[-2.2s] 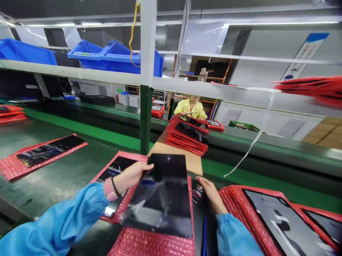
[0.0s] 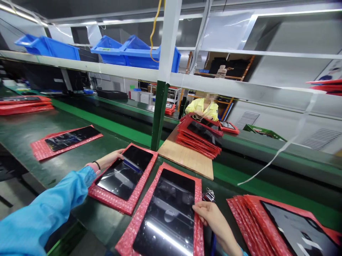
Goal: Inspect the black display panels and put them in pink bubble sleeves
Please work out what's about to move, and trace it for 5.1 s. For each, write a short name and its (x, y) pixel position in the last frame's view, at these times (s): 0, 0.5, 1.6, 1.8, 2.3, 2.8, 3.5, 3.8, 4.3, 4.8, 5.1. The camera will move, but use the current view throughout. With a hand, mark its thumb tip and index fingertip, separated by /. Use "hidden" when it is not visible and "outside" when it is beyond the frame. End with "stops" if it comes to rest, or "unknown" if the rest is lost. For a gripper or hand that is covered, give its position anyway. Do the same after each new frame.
black display panel: (125, 171) (132, 163) stops
pink bubble sleeve: (125, 176) (131, 164) stops
black display panel: (169, 213) (168, 215) (184, 201) (198, 185) (227, 175) (227, 177) (189, 145) (193, 147) (194, 149) (189, 165) (179, 169)
left hand: (124, 159)/(130, 150) (156, 186)/(157, 181) (208, 170)/(202, 173) (225, 166)/(227, 167) (217, 207)/(227, 227) (179, 140)/(176, 142) (156, 148)/(158, 149) (152, 136)/(154, 136) (154, 132)/(156, 133) (156, 130)/(156, 131) (153, 132)/(152, 134)
right hand: (191, 204)/(194, 212) (190, 201)/(197, 206) (217, 203)/(195, 193) (229, 196)/(205, 177) unknown

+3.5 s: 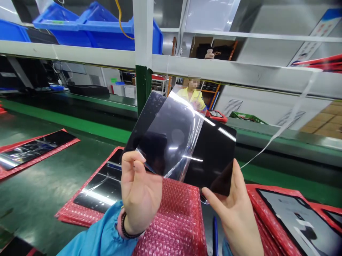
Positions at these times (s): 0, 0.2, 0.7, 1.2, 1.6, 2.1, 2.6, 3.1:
black display panel: (182, 144) (187, 147) (189, 149) (184, 168) (172, 173) (176, 183) (183, 199) (187, 205)
left hand: (137, 159)/(140, 160) (132, 141)/(135, 141) (136, 133)/(139, 135) (139, 131)/(140, 131) (137, 132)/(137, 134) (144, 134)/(144, 138) (149, 144)/(164, 155) (155, 154)/(166, 164)
right hand: (204, 183)/(232, 158) (217, 189)/(238, 159) (227, 210)/(233, 163) (211, 205)/(206, 186) (212, 207)/(207, 217) (215, 199)/(212, 224) (201, 198)/(193, 191) (201, 203)/(256, 175)

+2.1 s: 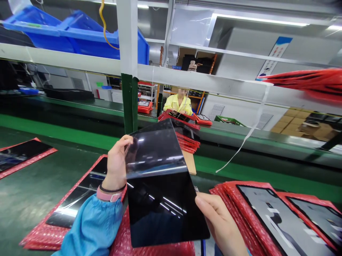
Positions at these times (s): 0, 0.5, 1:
black display panel: (162, 186) (168, 202) (171, 207)
left hand: (129, 140)/(130, 144) (134, 150)/(149, 160) (139, 159)/(150, 168)
right hand: (196, 197)/(195, 222) (184, 197)/(178, 192) (185, 203)/(227, 171)

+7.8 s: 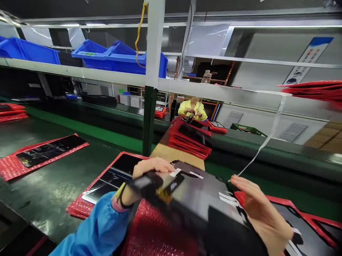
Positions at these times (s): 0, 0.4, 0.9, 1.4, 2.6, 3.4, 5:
black display panel: (198, 205) (173, 200) (166, 222) (158, 222) (118, 183) (118, 178) (118, 178)
pink bubble sleeve: (152, 233) (152, 233) (152, 233) (161, 226) (117, 188) (116, 181) (116, 181)
black display panel: hidden hidden hidden hidden (163, 224) (160, 223) (210, 168)
left hand: (165, 175)/(170, 175) (163, 182)/(161, 179) (160, 194)/(148, 191) (153, 194)/(143, 192) (128, 172)/(128, 166) (154, 191)/(151, 189) (185, 167)/(189, 170)
right hand: (231, 197)/(237, 186) (207, 181)/(205, 181) (205, 187)/(204, 183) (182, 218)/(177, 209) (195, 207)/(190, 208) (199, 207)/(190, 202) (245, 202)/(222, 171)

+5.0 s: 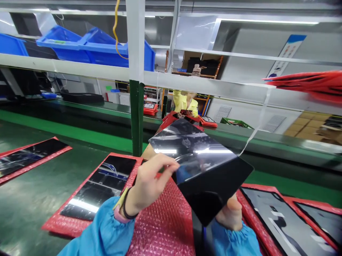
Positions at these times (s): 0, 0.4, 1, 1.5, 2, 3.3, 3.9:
black display panel: (200, 166) (204, 167) (172, 151) (177, 154) (177, 154) (167, 175) (175, 189)
left hand: (174, 167)/(179, 169) (161, 143)/(160, 146) (129, 147)/(133, 146) (130, 143)/(134, 142) (132, 140)/(136, 139) (134, 139)/(133, 142) (143, 146)/(153, 157)

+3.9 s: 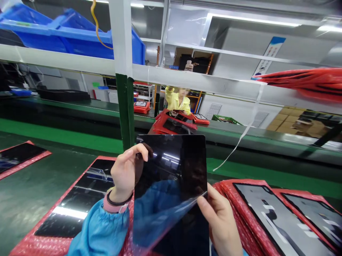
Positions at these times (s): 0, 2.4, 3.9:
black display panel: (171, 198) (197, 201) (196, 200)
left hand: (133, 149)/(145, 162) (165, 184)/(168, 165) (188, 202)/(182, 162)

